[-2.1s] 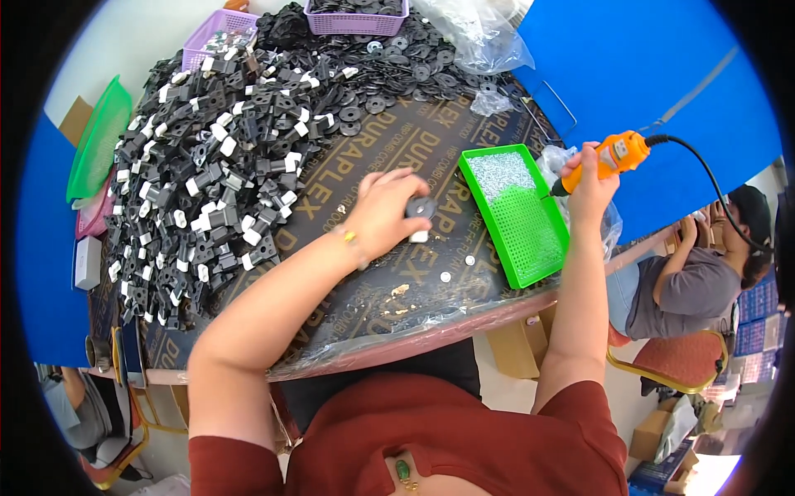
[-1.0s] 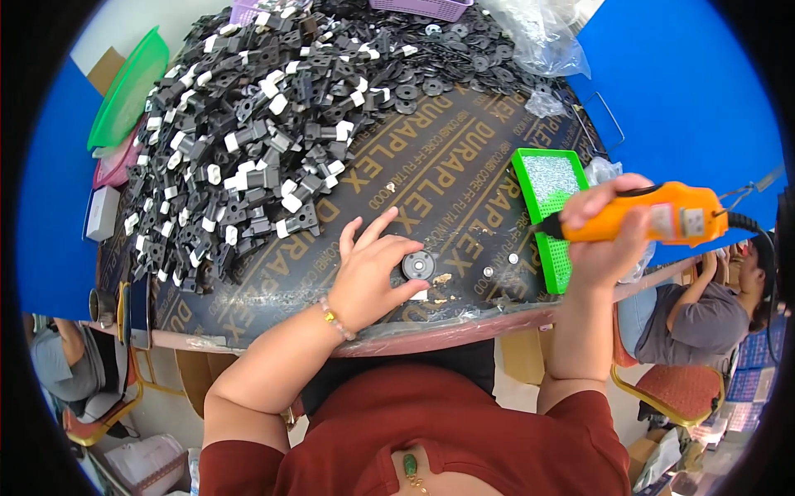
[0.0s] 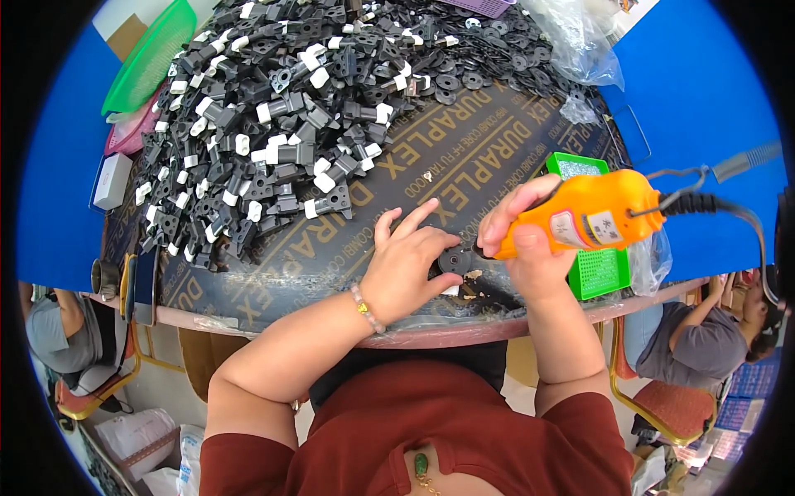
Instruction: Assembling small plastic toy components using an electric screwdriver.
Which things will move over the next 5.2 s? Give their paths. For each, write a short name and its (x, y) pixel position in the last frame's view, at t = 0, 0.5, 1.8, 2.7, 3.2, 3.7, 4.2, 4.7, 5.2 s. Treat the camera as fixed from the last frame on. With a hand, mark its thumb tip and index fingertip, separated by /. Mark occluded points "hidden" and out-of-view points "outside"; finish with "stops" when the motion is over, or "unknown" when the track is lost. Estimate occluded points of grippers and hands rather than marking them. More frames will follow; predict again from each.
orange electric screwdriver: (574, 218) (633, 215) (683, 207) (580, 209) (597, 239) (611, 249) (612, 246) (594, 234) (565, 203)
left hand: (453, 281)/(455, 245) (451, 283)/(452, 246) (446, 280)/(449, 243) (454, 279)/(453, 242) (455, 266)/(456, 242) (446, 256)/(450, 250) (449, 264)/(443, 256) (457, 279)/(452, 240) (459, 276)/(456, 241)
right hand: (524, 230)/(520, 201) (612, 226)/(587, 171) (670, 185)/(666, 187) (529, 225)/(514, 188) (561, 260)/(534, 208) (603, 275)/(568, 213) (612, 278)/(563, 220) (575, 258)/(547, 204) (501, 225)/(498, 186)

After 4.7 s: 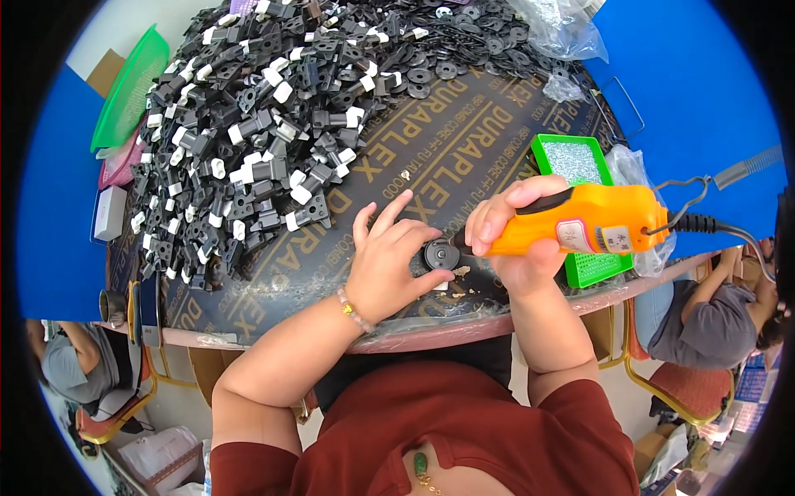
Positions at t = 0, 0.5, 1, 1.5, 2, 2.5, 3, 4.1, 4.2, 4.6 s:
orange electric screwdriver: (574, 222) (539, 189) (671, 161) (665, 165) (688, 182) (576, 239) (551, 229) (707, 235) stops
left hand: (445, 277)/(435, 238) (447, 274)/(439, 239) (443, 275)/(432, 239) (440, 277)/(430, 240) (445, 280)/(439, 235) (444, 276)/(442, 238) (443, 275)/(441, 238) (307, 228)/(305, 208) (311, 212)/(312, 200) (396, 193)/(400, 161)
right hand: (551, 251)/(519, 193) (464, 223)/(464, 180) (651, 141)/(647, 144) (651, 145)/(648, 148) (675, 160)/(670, 157) (529, 273)/(514, 211) (469, 264)/(476, 221) (580, 109)/(597, 79) (605, 112)/(617, 93) (557, 180)/(557, 159)

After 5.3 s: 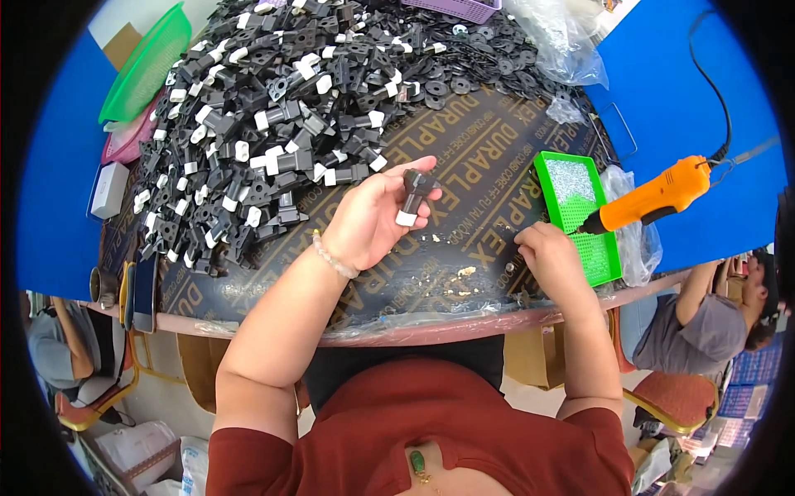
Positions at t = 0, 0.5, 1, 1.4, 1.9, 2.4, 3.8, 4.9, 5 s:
black housing with white tip: (414, 196) (428, 193) (412, 188) (413, 194) (407, 190) (404, 184) (431, 175) (440, 144) (440, 144)
black plastic disc: hidden hidden hidden hidden hidden (465, 179) (439, 155) (448, 130) (448, 130)
left hand: (401, 179)/(431, 164) (435, 203)/(425, 166) (426, 199)/(412, 166) (419, 186)/(416, 172) (414, 183)/(413, 168) (407, 176)/(406, 163) (397, 165)/(408, 157) (415, 183)/(398, 151) (414, 187)/(404, 157)
right hand: (526, 248)/(524, 245) (505, 248)/(509, 247) (433, 176)/(435, 171) (451, 89)/(455, 80) (466, 120)/(467, 120) (469, 192)/(461, 171) (433, 168)/(447, 146) (466, 167)/(468, 160) (518, 217)/(521, 208)

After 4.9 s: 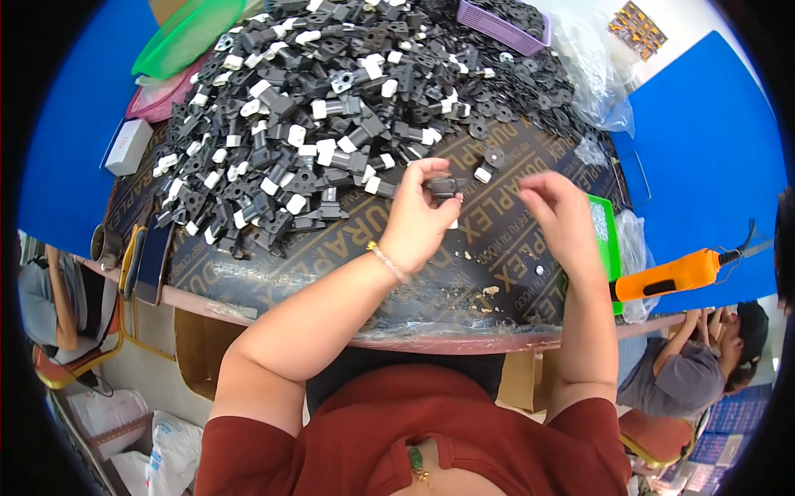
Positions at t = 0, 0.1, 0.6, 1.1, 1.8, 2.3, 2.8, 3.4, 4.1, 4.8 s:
black housing with white tip: (443, 191) (449, 200) (458, 205) (444, 194) (460, 208) (455, 207) (453, 199) (454, 205) (520, 185) (509, 183)
black plastic disc: hidden hidden hidden hidden hidden hidden (492, 150) (463, 184) (531, 172) (526, 172)
left hand: (461, 202)/(450, 168) (461, 205)/(454, 175) (458, 203)/(465, 180) (444, 183)/(451, 176) (460, 197)/(469, 187) (460, 199)/(462, 188) (439, 183)/(453, 176) (437, 178)/(455, 171) (452, 193)/(455, 175) (450, 205)/(452, 173)
right hand: (512, 196)/(514, 190) (545, 248)/(548, 241) (530, 247)/(533, 246) (488, 221)/(486, 218) (484, 194)/(480, 186) (478, 133)/(490, 122) (488, 159)/(489, 145) (467, 202)/(467, 163) (525, 182)/(531, 149) (479, 122)/(480, 109)

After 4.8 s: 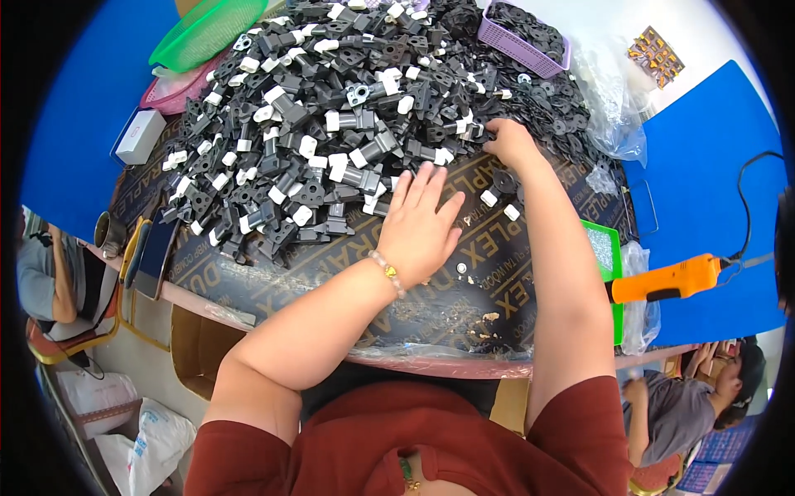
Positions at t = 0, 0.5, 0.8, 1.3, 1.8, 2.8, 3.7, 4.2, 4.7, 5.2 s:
black housing with white tip: hidden (441, 216) (461, 215) (456, 194) (447, 200) (454, 206) (458, 230) (453, 223) (461, 221) (461, 230)
black plastic disc: hidden hidden hidden hidden hidden hidden hidden (525, 130) (480, 201) (475, 214)
black plastic disc: hidden hidden (547, 184) (526, 240) stops
small metal washer: (461, 268) (461, 268) (461, 268) (461, 268) (465, 252) (471, 222) hidden hidden hidden hidden
left hand: (453, 227)/(457, 195) (438, 227)/(442, 199) (451, 227)/(446, 211) (452, 204)/(452, 175) (446, 213)/(449, 175) (451, 221)/(446, 183) (465, 227)/(462, 210) (460, 219)/(459, 205) (452, 207)/(463, 198) (457, 209)/(464, 200)
right hand: (489, 142)/(490, 129) (510, 157)/(513, 146) (550, 197)/(555, 185) (533, 247)/(530, 232) (519, 232)/(522, 227) (473, 248)/(475, 244) (526, 162)/(527, 156) (521, 134)/(527, 124) (482, 208)/(492, 204) (468, 237)/(482, 205)

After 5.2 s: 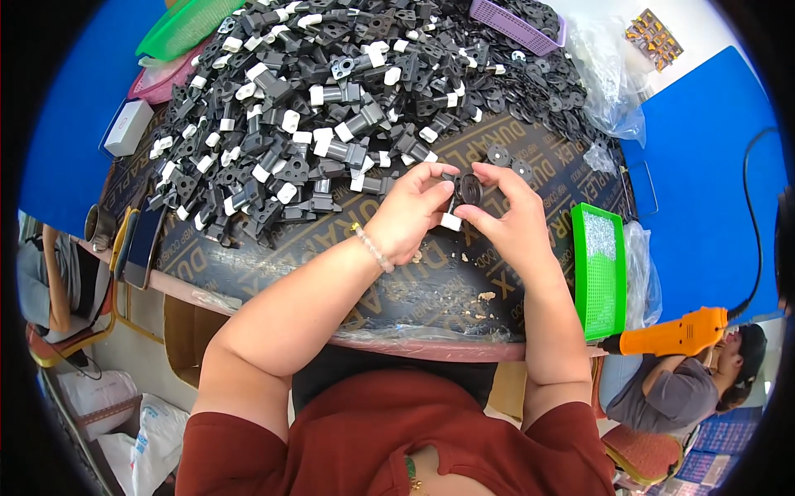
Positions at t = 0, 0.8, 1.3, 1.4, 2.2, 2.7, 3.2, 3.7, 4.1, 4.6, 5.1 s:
black housing with white tip: (455, 205) (489, 201) (536, 193) (538, 194) (539, 194) (540, 193) (540, 193) (540, 193) (540, 193) (540, 193) hidden
black plastic disc: (470, 188) (500, 181) (545, 182) (547, 182) (549, 181) (549, 181) (549, 181) (549, 181) (549, 181) (549, 181) hidden
black housing with white tip: hidden hidden hidden hidden (451, 174) (444, 171) (457, 200) (445, 201) (444, 197) (452, 223) (522, 170)
black plastic disc: (529, 219) (529, 219) (529, 219) (529, 219) hidden hidden hidden hidden (498, 193) (465, 203) (538, 157)
small metal washer: (459, 227) (459, 227) (459, 227) (459, 227) (459, 227) (465, 214) (472, 198) hidden hidden hidden hidden
left hand: (451, 183)/(458, 174) (454, 193)/(461, 172) (438, 207)/(442, 174) (437, 208)/(446, 178) (439, 168)/(454, 161) (435, 174)/(438, 156) (457, 219)/(464, 180) (454, 189)/(458, 181) (448, 182)/(453, 178) (444, 182)/(464, 188) (447, 185)/(445, 148)
right hand: (462, 212)/(477, 178) (495, 193)/(508, 160) (538, 188)/(555, 170) (541, 186)/(557, 169) (492, 210)/(498, 180) (462, 237)/(461, 223) (481, 201)/(478, 198) (488, 218)/(501, 209) (485, 208)/(497, 181) (461, 225)/(470, 175) (529, 171)/(542, 140)

